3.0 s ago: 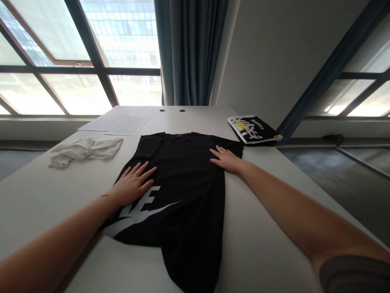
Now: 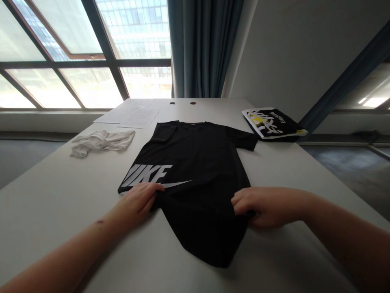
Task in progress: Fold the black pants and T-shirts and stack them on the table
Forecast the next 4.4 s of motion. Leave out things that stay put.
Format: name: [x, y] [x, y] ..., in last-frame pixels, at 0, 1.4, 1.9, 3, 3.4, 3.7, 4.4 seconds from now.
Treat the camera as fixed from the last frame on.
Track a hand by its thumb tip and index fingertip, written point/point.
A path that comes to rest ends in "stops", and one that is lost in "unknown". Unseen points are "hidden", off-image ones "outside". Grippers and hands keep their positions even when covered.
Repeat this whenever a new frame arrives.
black Nike T-shirt: [192, 175] [198, 185] [191, 189] [193, 190] stops
left hand: [154, 195]/[162, 194] [145, 202]/[160, 193] [143, 232]/[146, 238] [154, 206]/[164, 187] [161, 173]/[165, 165] stops
right hand: [249, 218]/[247, 228] [219, 207]/[206, 186] [220, 207]/[206, 186] [248, 145]/[253, 149] [250, 139]/[253, 139] [255, 138]/[252, 138] [251, 138]/[253, 139]

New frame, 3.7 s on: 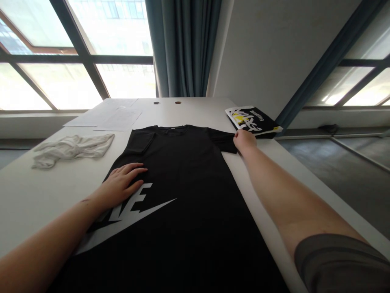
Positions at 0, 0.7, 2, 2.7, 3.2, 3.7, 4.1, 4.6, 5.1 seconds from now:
left hand: [142, 180]/[147, 170] [142, 181]/[147, 171] [141, 181]/[146, 171] [141, 181]/[146, 171] [141, 180]/[147, 170] [141, 180]/[147, 171] [142, 180]/[147, 171] [144, 177]/[149, 168] [151, 167]/[154, 158]
right hand: [237, 137]/[236, 136] [234, 137]/[237, 137] [186, 158]/[183, 146] [193, 136]/[199, 129] [199, 134]/[205, 129] [188, 148]/[194, 138] [195, 132]/[199, 127] [198, 135]/[202, 128] [195, 141]/[196, 133]

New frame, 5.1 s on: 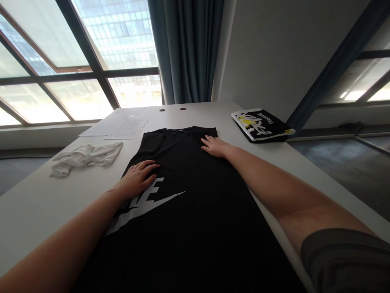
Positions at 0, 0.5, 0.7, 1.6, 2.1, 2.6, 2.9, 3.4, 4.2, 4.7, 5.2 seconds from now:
black Nike T-shirt: [183, 194] [183, 194] [183, 194] [179, 201] [183, 202] [179, 204] [194, 202] [198, 198] [198, 198] [200, 199] [197, 194]
left hand: [156, 176]/[160, 167] [146, 188]/[148, 174] [145, 187]/[149, 174] [108, 221]/[109, 216] unknown
right hand: [200, 148]/[201, 140] [205, 172]/[201, 155] [212, 175]/[206, 160] [160, 151]/[162, 153] [138, 152]/[138, 144] [149, 135]/[149, 137] [176, 134]/[174, 137] [176, 139]/[180, 133] [160, 137]/[164, 132] [213, 135]/[212, 136] [217, 133]/[215, 136]

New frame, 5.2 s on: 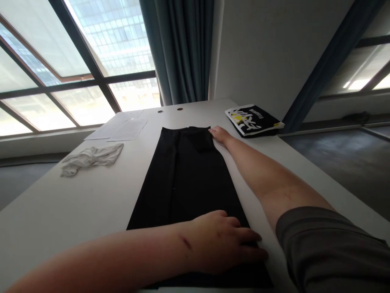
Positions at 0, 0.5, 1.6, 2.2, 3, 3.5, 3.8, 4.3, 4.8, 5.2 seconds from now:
black Nike T-shirt: [192, 187] [188, 182] [174, 191] [168, 188] [177, 199] [179, 184] [179, 182] stops
left hand: [244, 258]/[264, 254] [238, 248]/[232, 248] [183, 268]/[178, 267] [161, 248]/[168, 242] [123, 263]/[153, 259] [149, 202]/[145, 205] [149, 201]/[150, 192] [159, 217]/[163, 192] [148, 196]/[149, 197] [148, 195]/[147, 196]
right hand: [210, 130]/[209, 133] [205, 121]/[201, 124] [183, 144]/[180, 141] [187, 246]/[168, 228] [218, 258]/[196, 252] [205, 191]/[211, 197] [209, 190]/[207, 188] [202, 217]/[190, 196] [176, 196]/[165, 184] [177, 195]/[171, 191]

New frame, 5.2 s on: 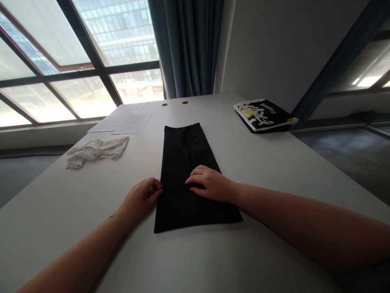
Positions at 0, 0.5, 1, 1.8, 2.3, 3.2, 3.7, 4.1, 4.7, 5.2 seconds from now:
black Nike T-shirt: [190, 175] [189, 176] [190, 211] [191, 211] [185, 207] [184, 216] [182, 215] [182, 217] [183, 208] [183, 208]
left hand: [160, 190]/[159, 191] [162, 191]/[167, 187] [159, 200]/[165, 208] [159, 144]/[156, 144] [150, 138]/[147, 140] [173, 184]/[188, 175] [162, 181]/[179, 177] [173, 182]/[170, 185] [176, 171]/[179, 158] [160, 164]/[163, 156]
right hand: [191, 189]/[185, 186] [191, 186]/[186, 173] [192, 229]/[183, 207] [191, 140]/[194, 137] [195, 139]/[193, 127] [214, 168]/[208, 171] [212, 170]/[212, 172] [215, 173]/[213, 179] [197, 173]/[189, 158] [202, 164]/[195, 153]

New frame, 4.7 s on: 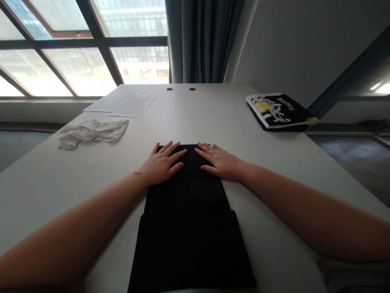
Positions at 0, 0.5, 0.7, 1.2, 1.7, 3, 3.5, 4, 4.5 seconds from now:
black Nike T-shirt: [189, 212] [189, 212] [189, 212] [188, 173] [189, 166] [193, 196] [193, 188] [198, 188] [193, 189]
left hand: [179, 163]/[183, 149] [162, 154]/[165, 145] [166, 247]/[178, 222] [151, 208]/[170, 200] [146, 198]/[162, 187] [154, 175]/[155, 178] [159, 169]/[159, 157] [173, 195]/[179, 174] [157, 175]/[157, 163]
right hand: [201, 168]/[194, 150] [209, 159]/[202, 145] [223, 245]/[210, 225] [232, 203]/[209, 199] [228, 198]/[209, 192] [222, 170]/[221, 173] [219, 160]/[218, 163] [224, 168]/[225, 167] [224, 188]/[235, 190]

